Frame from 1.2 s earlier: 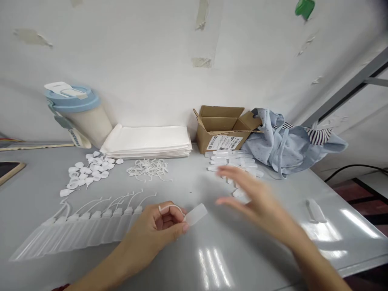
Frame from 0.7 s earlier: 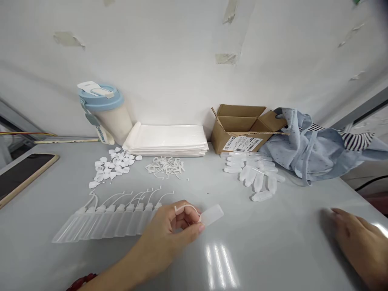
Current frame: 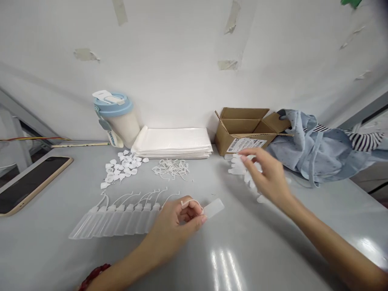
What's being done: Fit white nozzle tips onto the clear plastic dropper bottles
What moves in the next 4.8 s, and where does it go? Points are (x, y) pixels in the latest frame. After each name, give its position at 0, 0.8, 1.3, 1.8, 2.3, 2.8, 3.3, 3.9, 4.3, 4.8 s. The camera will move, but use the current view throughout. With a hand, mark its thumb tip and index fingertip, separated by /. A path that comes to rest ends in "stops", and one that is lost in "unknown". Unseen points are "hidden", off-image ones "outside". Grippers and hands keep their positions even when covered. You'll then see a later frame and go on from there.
clear plastic dropper bottle: (213, 209) (212, 210) (212, 210) (215, 206) (215, 207) (216, 216) (211, 213) (210, 215) (201, 213) (175, 217)
clear plastic dropper bottle: (247, 157) (228, 172) stops
white nozzle tip with strap: (193, 201) (193, 195) (195, 196) (200, 200) (201, 200) (207, 192) (204, 188) (208, 187) (200, 187) (180, 192)
left hand: (205, 217)/(199, 222) (202, 205)/(205, 210) (202, 208)/(208, 211) (199, 215)/(214, 210) (198, 212)/(211, 209) (209, 219)/(212, 206) (203, 218)/(214, 200) (207, 220)/(214, 199) (200, 217)/(206, 201) (168, 223)/(182, 205)
right hand: (242, 160)/(238, 158) (215, 218)/(205, 205) (214, 218)/(206, 202) (214, 213)/(206, 197) (215, 214)/(207, 202) (214, 205)/(206, 206) (213, 209)/(201, 200) (211, 212)/(198, 201) (210, 217)/(196, 208) (224, 187)/(220, 173)

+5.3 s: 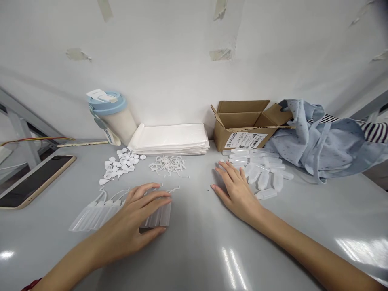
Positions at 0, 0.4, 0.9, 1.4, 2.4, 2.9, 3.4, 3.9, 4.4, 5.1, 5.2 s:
clear plastic dropper bottle: (221, 169) (221, 170) (220, 175) (218, 180) (221, 179) (214, 199) (209, 212) (211, 216) (210, 219) (208, 223) (208, 224)
white nozzle tip with strap: hidden hidden hidden hidden hidden (194, 197) (197, 203) (202, 207) (202, 203) (201, 208) (197, 211)
left hand: (159, 221)/(172, 201) (159, 221)/(173, 200) (175, 176)/(179, 176) (176, 172)/(173, 178) (175, 168)/(173, 173) (197, 197)/(194, 209) (201, 210)/(195, 222) (208, 213)/(198, 229) (201, 219)/(201, 220) (206, 223)/(201, 229) (206, 223)/(201, 229)
right hand: (215, 185)/(214, 172) (216, 185)/(213, 176) (220, 183)/(211, 181) (222, 185)/(211, 185) (221, 182)/(215, 175) (214, 202)/(206, 192) (207, 218)/(201, 209) (204, 224)/(203, 217) (203, 229)/(205, 217) (203, 232)/(205, 224) (202, 232)/(205, 224)

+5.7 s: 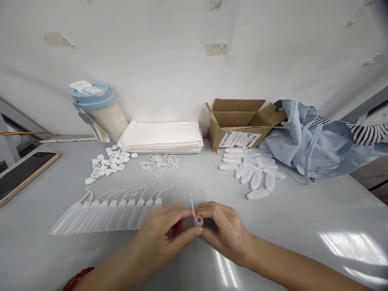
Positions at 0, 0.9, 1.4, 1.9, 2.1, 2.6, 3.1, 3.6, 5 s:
clear plastic dropper bottle: (199, 221) (196, 213) (193, 215) (172, 219) (163, 209) (159, 213) stops
clear plastic dropper bottle: (228, 167) (228, 167) (228, 167) (228, 167) (228, 167) (228, 167) (228, 167) (224, 166) (207, 190)
white nozzle tip with strap: (193, 205) (194, 187) (195, 188) (185, 196) (177, 189) (175, 191) stops
left hand: (198, 224)/(195, 225) (183, 208)/(190, 207) (193, 222)/(197, 215) (167, 228)/(174, 225) (155, 224)/(166, 212) (148, 227)/(162, 218) (160, 192)/(164, 177) (150, 175)/(157, 168) (173, 190)/(175, 183)
right hand: (193, 231)/(195, 219) (197, 220)/(191, 198) (192, 216)/(187, 203) (192, 217)/(188, 199) (193, 214)/(189, 201) (193, 212)/(189, 202) (212, 189)/(207, 181) (212, 178)/(218, 166) (209, 196)/(199, 186)

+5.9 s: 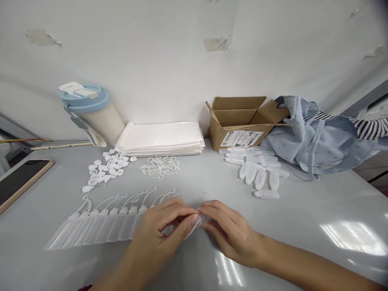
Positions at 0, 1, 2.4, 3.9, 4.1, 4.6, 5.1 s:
clear plastic dropper bottle: (205, 218) (203, 223) (199, 221) (177, 220) stops
white nozzle tip with strap: (194, 227) (185, 231) (197, 194) (182, 194) stops
left hand: (195, 216)/(202, 225) (194, 227)/(199, 225) (196, 233)/(203, 214) (157, 185)/(162, 174) (158, 182)/(162, 173) (147, 162)/(146, 158) (155, 166)/(155, 158)
right hand: (208, 224)/(196, 213) (206, 231)/(194, 217) (200, 218)/(193, 215) (207, 200)/(203, 207) (206, 203)/(202, 208) (236, 159)/(232, 159) (247, 162)/(241, 161)

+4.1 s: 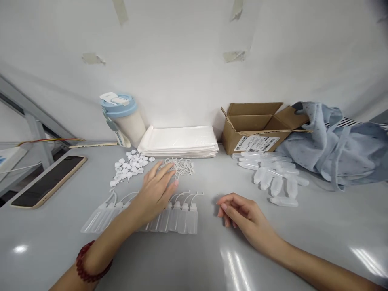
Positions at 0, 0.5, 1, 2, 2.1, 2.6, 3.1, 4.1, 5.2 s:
clear plastic dropper bottle: hidden hidden hidden hidden hidden (247, 166) (237, 177) (226, 200) (227, 214)
white nozzle tip with strap: hidden hidden hidden (158, 164) (157, 165) (176, 171) (191, 186) (205, 204) (204, 206)
left hand: (175, 182)/(178, 175) (166, 163)/(164, 159) (172, 168)/(172, 160) (166, 162)/(167, 160) (166, 160)/(166, 158) (180, 166)/(178, 165) (201, 182)/(197, 181) (216, 197)/(213, 198) (223, 208)/(216, 207)
right hand: (221, 205)/(217, 210) (252, 164)/(247, 164) (263, 168)/(256, 167) (244, 171)/(246, 155) (246, 169)/(246, 157) (245, 169)/(243, 161) (238, 181)/(231, 172) (226, 208)/(219, 196) (225, 215)/(214, 213)

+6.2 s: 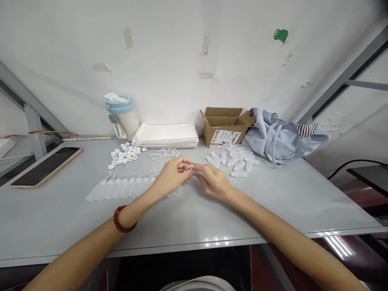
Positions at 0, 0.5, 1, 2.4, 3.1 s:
white nozzle tip with strap: (189, 167) (189, 166) (188, 165) (198, 154) (194, 155)
left hand: (198, 169)/(194, 167) (199, 169)/(195, 167) (198, 167)/(200, 167) (202, 180)/(200, 166) (198, 176)/(200, 165)

